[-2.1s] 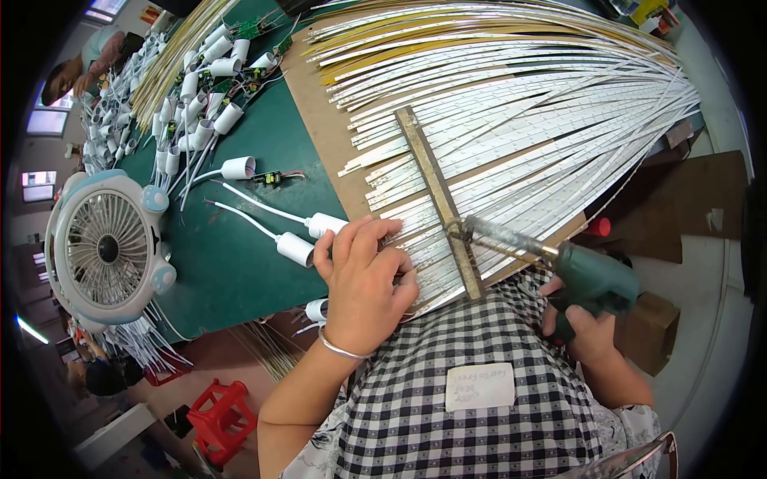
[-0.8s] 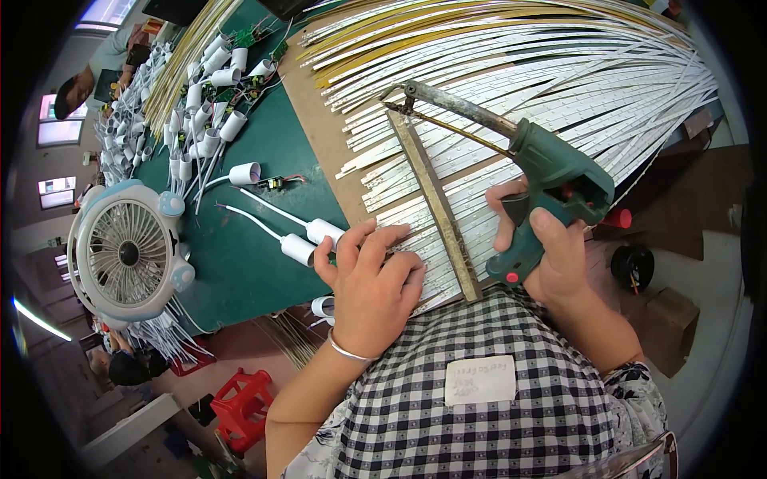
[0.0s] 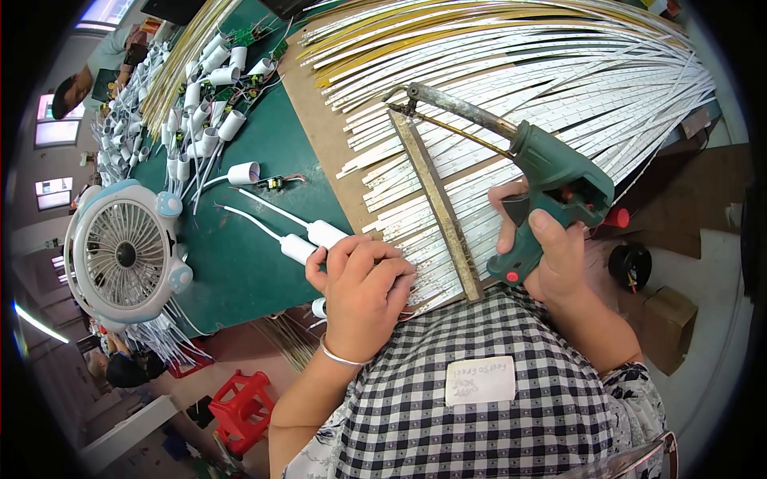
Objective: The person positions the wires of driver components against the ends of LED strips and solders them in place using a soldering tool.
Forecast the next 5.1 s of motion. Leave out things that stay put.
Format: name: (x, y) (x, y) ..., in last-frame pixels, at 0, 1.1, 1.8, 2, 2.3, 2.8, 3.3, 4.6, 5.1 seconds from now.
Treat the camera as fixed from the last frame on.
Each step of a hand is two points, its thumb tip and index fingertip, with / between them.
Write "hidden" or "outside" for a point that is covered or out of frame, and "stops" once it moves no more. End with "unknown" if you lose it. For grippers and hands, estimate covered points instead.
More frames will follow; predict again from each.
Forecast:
green soldering gun: (549, 171) (565, 312) (580, 297) (580, 290) (580, 283) (572, 300) (574, 300) hidden (690, 170)
LED driver with white cap and cable: (326, 235) (336, 234) (335, 235) (336, 236) (331, 238) (331, 237) (331, 236) (345, 278) hidden
left hand: (405, 279)/(404, 273) (415, 270)/(413, 264) (415, 270)/(413, 267) (414, 272)/(412, 268) (411, 274)/(408, 271) (411, 272)/(409, 269) (411, 271)/(410, 267) (336, 296)/(331, 268) (362, 274)/(367, 245)
right hand: (535, 211)/(519, 166) (549, 339)/(544, 314) (548, 329)/(551, 303) (549, 323)/(554, 285) (559, 316)/(560, 264) (548, 327)/(546, 300) (547, 337)/(547, 304) unknown

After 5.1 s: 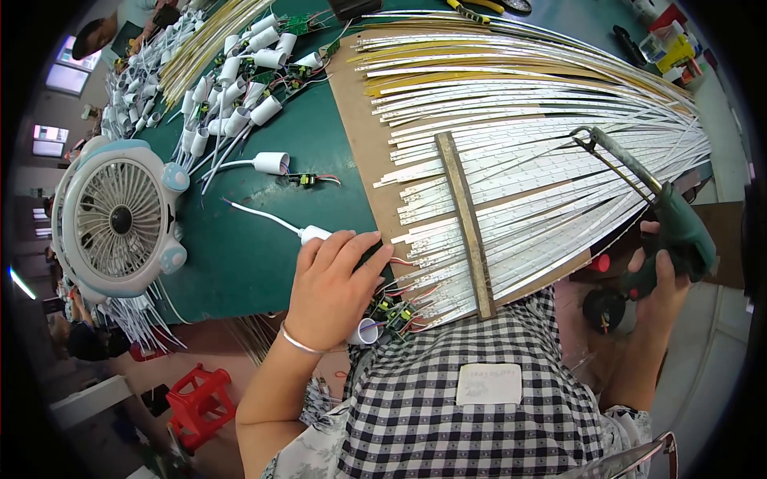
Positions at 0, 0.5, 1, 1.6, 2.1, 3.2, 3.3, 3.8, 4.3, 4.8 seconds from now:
green soldering gun: (677, 225) (648, 228) (643, 228) (644, 223) (642, 230) (600, 263) (597, 277) (553, 322) (535, 324) (531, 324)
LED driver with white cap and cable: (271, 163) (271, 163) (271, 163) (270, 161) (271, 184) (333, 239) stops
left hand: (377, 284)/(389, 256) (389, 320)/(397, 303) (392, 266)/(399, 259) (306, 199)/(308, 184) (321, 218)/(319, 216) (405, 271)/(408, 270) (405, 273)/(406, 272) stops
right hand: (660, 250)/(662, 216) (631, 256)/(635, 220) (627, 258)/(629, 222) (626, 255)/(628, 221) (623, 260)/(625, 224) (583, 296)/(584, 254) (577, 308)/(578, 267) (529, 341)/(532, 315) (519, 345)/(523, 314) (522, 341)/(521, 322)

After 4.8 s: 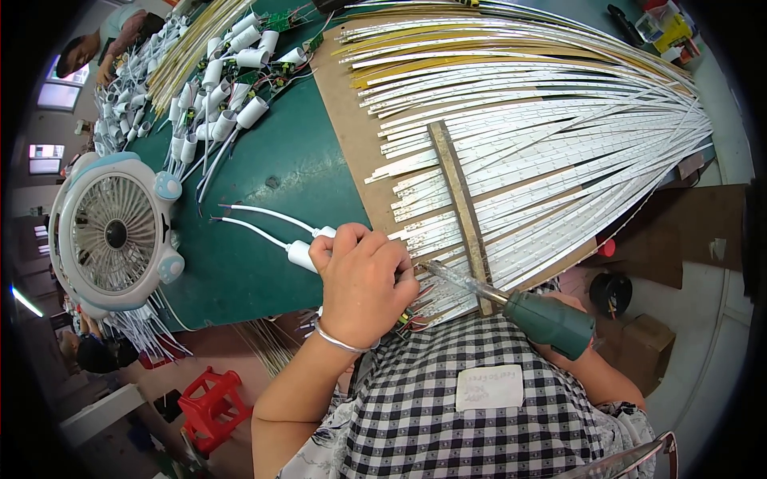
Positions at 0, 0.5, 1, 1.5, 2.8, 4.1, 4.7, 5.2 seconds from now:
green soldering gun: (536, 317) (544, 320) (536, 320) (543, 320) (570, 296) (584, 192) stops
right hand: (527, 336)/(525, 316) (527, 341)/(536, 300) (524, 346)/(530, 308) (526, 346)/(535, 307) (549, 320)/(545, 289) (575, 219)/(556, 184) stops

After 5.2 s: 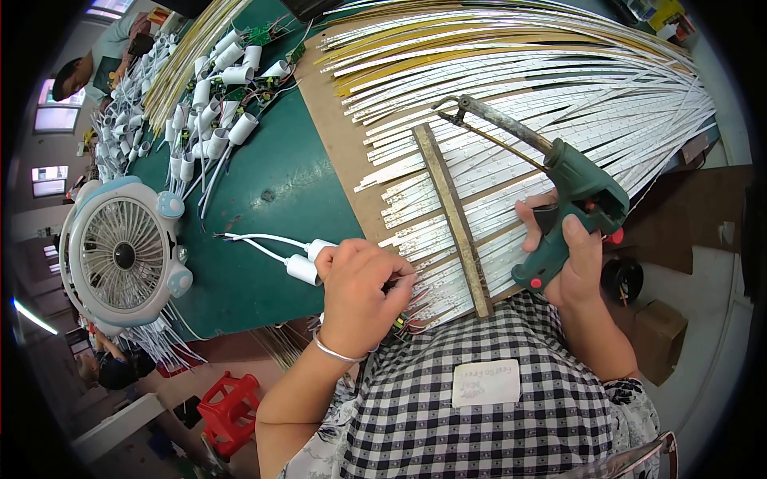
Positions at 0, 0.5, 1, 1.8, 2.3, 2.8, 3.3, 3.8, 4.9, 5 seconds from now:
green soldering gun: (578, 186) (591, 276) (549, 316) (582, 292) (634, 261) (678, 228) (711, 197) (685, 194) (635, 209) (637, 210)
LED driver with white cap and cable: (242, 128) (242, 128) (242, 128) (242, 128) (242, 128) (255, 128) (266, 129) (282, 166) (278, 235) (278, 237)
bunch of white-capped LED drivers: (221, 98) (221, 98) (221, 98) (221, 98) (221, 98) (221, 98) (242, 90) (243, 114) (232, 134) (232, 134)
left hand: (406, 279)/(406, 276) (403, 278)/(405, 276) (401, 275)/(403, 276) (404, 273)/(404, 275) (408, 266)/(407, 267) (278, 128)/(259, 111) (220, 69)/(215, 85) (242, 74)/(227, 63) (354, 196)/(344, 188) (356, 197)/(346, 190)
right hand: (569, 217)/(551, 183) (570, 314)/(553, 269) (537, 342)/(533, 318) (565, 321)/(557, 278) unknown

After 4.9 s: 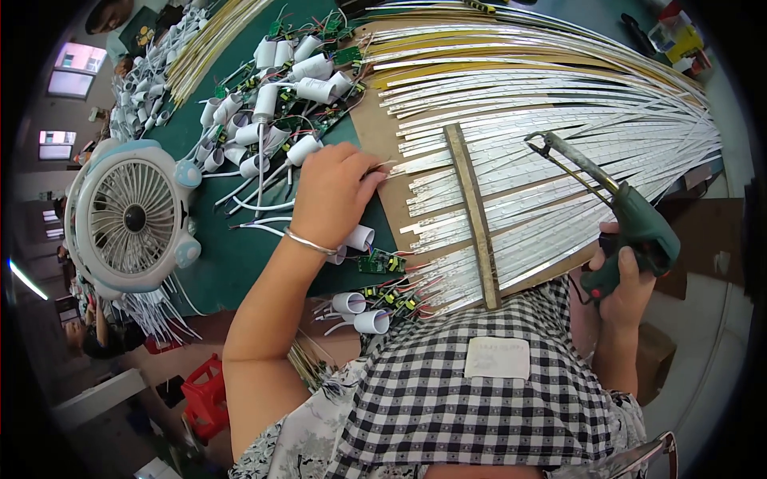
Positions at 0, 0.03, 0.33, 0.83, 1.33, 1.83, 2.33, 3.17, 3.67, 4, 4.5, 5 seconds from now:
green soldering gun: (638, 222) (639, 222) (613, 220) (600, 219) (581, 283) (562, 283) (556, 278) (547, 283) (542, 281) (542, 280) (538, 282) (546, 287)
LED driver with white cap and cable: (336, 254) (336, 254) (353, 268) (343, 321) hidden hidden hidden hidden hidden hidden hidden hidden
LED driver with white cap and cable: (358, 237) (358, 237) (359, 260) (347, 298) hidden hidden hidden hidden hidden hidden hidden hidden
LED driver with white cap and cable: (299, 213) (298, 215) (296, 234) (262, 269) (321, 243) (325, 240) (317, 246) (318, 245) (320, 246) (321, 246) (323, 246) hidden
left hand: (381, 183)/(371, 173) (382, 183)/(373, 175) (368, 243)/(363, 240) (331, 266)/(330, 255) (403, 244)/(401, 240) (406, 239)/(406, 237) (404, 241)/(400, 240) (399, 248)/(398, 249) (398, 248)/(403, 248) unknown
right hand: (624, 247)/(624, 213) (623, 249)/(624, 215) (600, 252)/(601, 215) (588, 255)/(585, 213) (564, 312)/(569, 272) (542, 314)/(552, 274) (540, 308)/(544, 270) (528, 315)/(534, 287) (530, 309)/(532, 278) (532, 306)/(533, 278) (528, 308)/(529, 284) (528, 315)/(539, 280)

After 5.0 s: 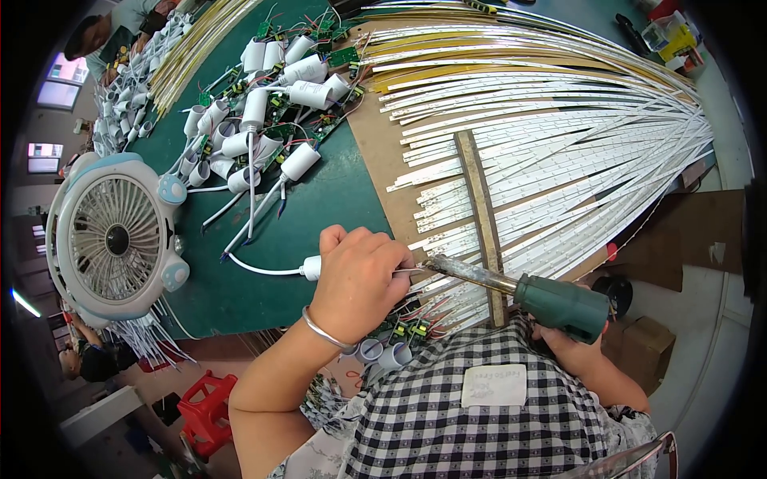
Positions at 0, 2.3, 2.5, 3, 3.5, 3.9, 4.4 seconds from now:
right hand: (532, 332)/(543, 295) (530, 330)/(531, 304) (534, 331)/(544, 291) (528, 330)/(533, 304) (535, 327)/(547, 289) (537, 328)/(551, 286) (537, 330)/(554, 283)

